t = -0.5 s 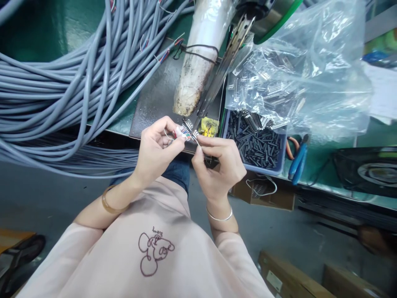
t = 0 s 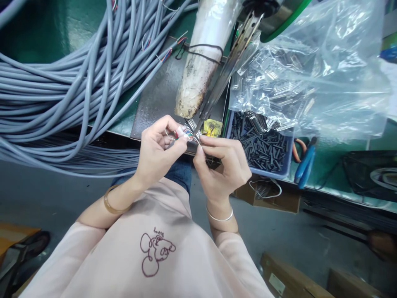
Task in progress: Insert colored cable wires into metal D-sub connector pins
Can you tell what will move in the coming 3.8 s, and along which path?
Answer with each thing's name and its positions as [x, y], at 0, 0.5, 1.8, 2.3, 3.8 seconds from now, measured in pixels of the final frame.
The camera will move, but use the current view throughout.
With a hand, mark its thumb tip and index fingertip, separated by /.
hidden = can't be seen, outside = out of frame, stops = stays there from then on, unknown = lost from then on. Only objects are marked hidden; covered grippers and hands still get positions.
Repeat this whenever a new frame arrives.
metal D-sub connector: [193, 131] [194, 137] [193, 132] [193, 136] [193, 141]
gray cable with colored wires: [174, 137] [174, 142] [173, 141] [172, 143] [172, 150]
left hand: [191, 140]/[180, 141] [185, 146]/[177, 148] [187, 141]/[180, 144] [184, 146]/[178, 146] [186, 152]/[180, 152]

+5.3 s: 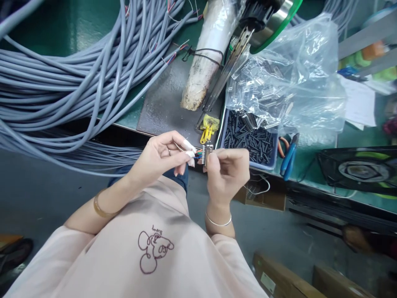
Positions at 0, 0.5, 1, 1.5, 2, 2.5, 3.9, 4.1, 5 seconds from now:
metal D-sub connector: [207, 155] [196, 146] [193, 139] [190, 142] [195, 129] [196, 124] [193, 122] [194, 123] [198, 160]
gray cable with colored wires: [185, 155] [178, 152] [177, 148] [176, 149] [180, 133] [180, 128] [178, 131] [178, 132] [181, 163]
left hand: [201, 159]/[188, 156] [189, 158]/[187, 155] [184, 154]/[180, 148] [184, 156]/[176, 151] [191, 137]/[184, 136] [192, 131]/[184, 131] [192, 131]/[187, 133] [191, 131]/[189, 136] [190, 169]/[194, 164]
right hand: [208, 154]/[211, 160] [239, 149]/[242, 148] [201, 150]/[200, 155] [197, 155]/[195, 160] [200, 143]/[200, 149] [200, 139]/[200, 144] [198, 137]/[199, 140] [199, 135]/[199, 140] unknown

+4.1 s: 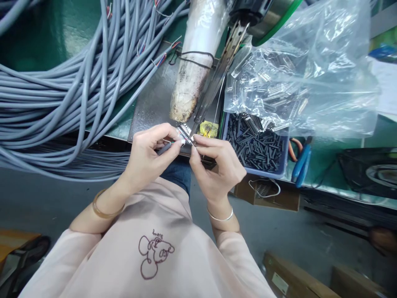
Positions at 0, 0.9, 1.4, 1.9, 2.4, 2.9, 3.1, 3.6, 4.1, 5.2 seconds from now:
metal D-sub connector: [186, 134] [193, 173] [192, 170] [194, 168] [196, 170] [194, 169] [191, 167] [192, 164] [189, 154] [187, 133]
gray cable with colored wires: [169, 145] [175, 176] [169, 172] [174, 169] [177, 171] [174, 171] [173, 173] [173, 175] [171, 167] [169, 145]
left hand: [183, 143]/[181, 148] [185, 183]/[189, 177] [181, 180]/[176, 171] [188, 175]/[186, 173] [190, 175]/[188, 175] [191, 176]/[186, 176] [189, 182]/[185, 173] [190, 186]/[182, 180] [187, 171]/[181, 170] [183, 144]/[176, 144]

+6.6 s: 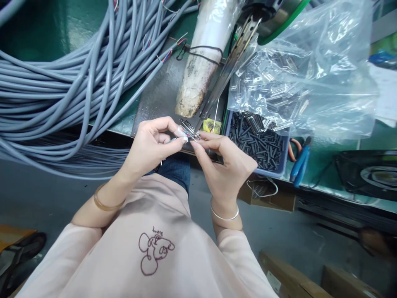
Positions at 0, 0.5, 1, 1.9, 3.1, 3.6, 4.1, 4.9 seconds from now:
metal D-sub connector: [190, 130] [190, 131] [189, 139] [187, 159] [191, 128] [195, 146] hidden hidden
gray cable with colored wires: [173, 139] [173, 140] [173, 148] [162, 172] [173, 136] [177, 152] hidden hidden
gray cable with colored wires: [159, 65] [159, 65] [159, 65] [159, 65] [159, 65] [159, 65] [159, 65] [185, 181]
thin bare metal wire: [216, 114] [216, 113] [217, 126] [250, 147] hidden hidden hidden hidden
left hand: [190, 144]/[179, 141] [189, 144]/[178, 141] [188, 152]/[178, 151] [183, 165]/[172, 163] [185, 138]/[179, 136] [189, 157]/[183, 156] [153, 127]/[151, 124] [191, 190]/[186, 191]
right hand: [194, 143]/[196, 150] [192, 143]/[194, 151] [195, 149]/[194, 163] [205, 152]/[209, 146] [198, 145]/[198, 153] [221, 157]/[219, 159] [205, 175]/[206, 176] [250, 131]/[256, 136]

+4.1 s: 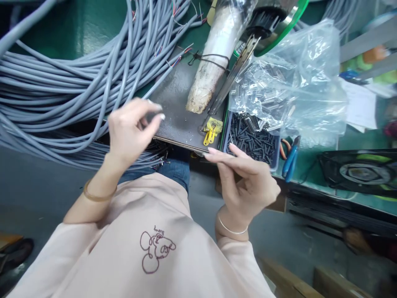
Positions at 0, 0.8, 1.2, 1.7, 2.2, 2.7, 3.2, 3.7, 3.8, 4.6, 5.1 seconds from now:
metal D-sub connector: hidden hidden [288, 142] [263, 142] [214, 143] [203, 143] [200, 142] [201, 143] [201, 143] [201, 144] [231, 144]
gray cable with colored wires: [167, 70] [191, 174] [174, 147] [182, 145] [186, 149] [189, 154] [186, 153] [188, 157] [188, 157] [185, 155] [174, 145]
left hand: [164, 122]/[163, 120] [199, 179]/[196, 180] [186, 154]/[178, 146] [195, 150]/[187, 146] [198, 154]/[193, 151] [199, 158]/[195, 156] [195, 158]/[189, 153] [199, 162]/[192, 157] [197, 163]/[193, 157] [200, 161]/[187, 157] [192, 149]/[179, 149]
right hand: [213, 164]/[215, 164] [248, 130]/[253, 134] [279, 131]/[285, 139] [272, 145]/[280, 158] [213, 153]/[213, 153] [202, 153]/[200, 155] [201, 154]/[201, 157] [198, 156]/[199, 159] [198, 157]/[199, 161] [200, 160]/[197, 157] [237, 158]/[234, 157]

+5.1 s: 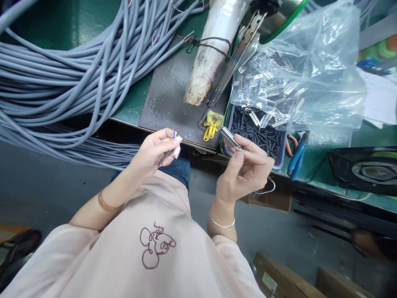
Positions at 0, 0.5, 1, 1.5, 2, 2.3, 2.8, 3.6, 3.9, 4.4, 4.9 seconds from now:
metal D-sub connector: [230, 138] [205, 138] [203, 142] [201, 132] [203, 126] [204, 125] [201, 128] [201, 127] [201, 130] [196, 138] [193, 142]
gray cable with colored wires: [171, 140] [173, 142] [180, 150] [180, 132] [181, 128] [182, 125] [180, 130] [180, 131] [180, 135] [182, 147] [180, 152]
left hand: [188, 144]/[175, 144] [190, 147]/[176, 145] [195, 151]/[188, 150] [194, 136]/[184, 135] [194, 131]/[185, 129] [194, 130]/[186, 127] [195, 132]/[185, 132] [195, 128]/[187, 131] [195, 135]/[187, 132] [185, 148]/[187, 135] [188, 152]/[190, 146]
right hand: [236, 153]/[233, 152] [211, 150]/[210, 153] [214, 145]/[216, 153] [204, 143]/[205, 147] [204, 136]/[205, 143] [204, 134]/[204, 142] [204, 136]/[205, 145] [198, 138]/[199, 143] [199, 141]/[201, 149] [201, 149]/[199, 153] [191, 150]/[190, 157]

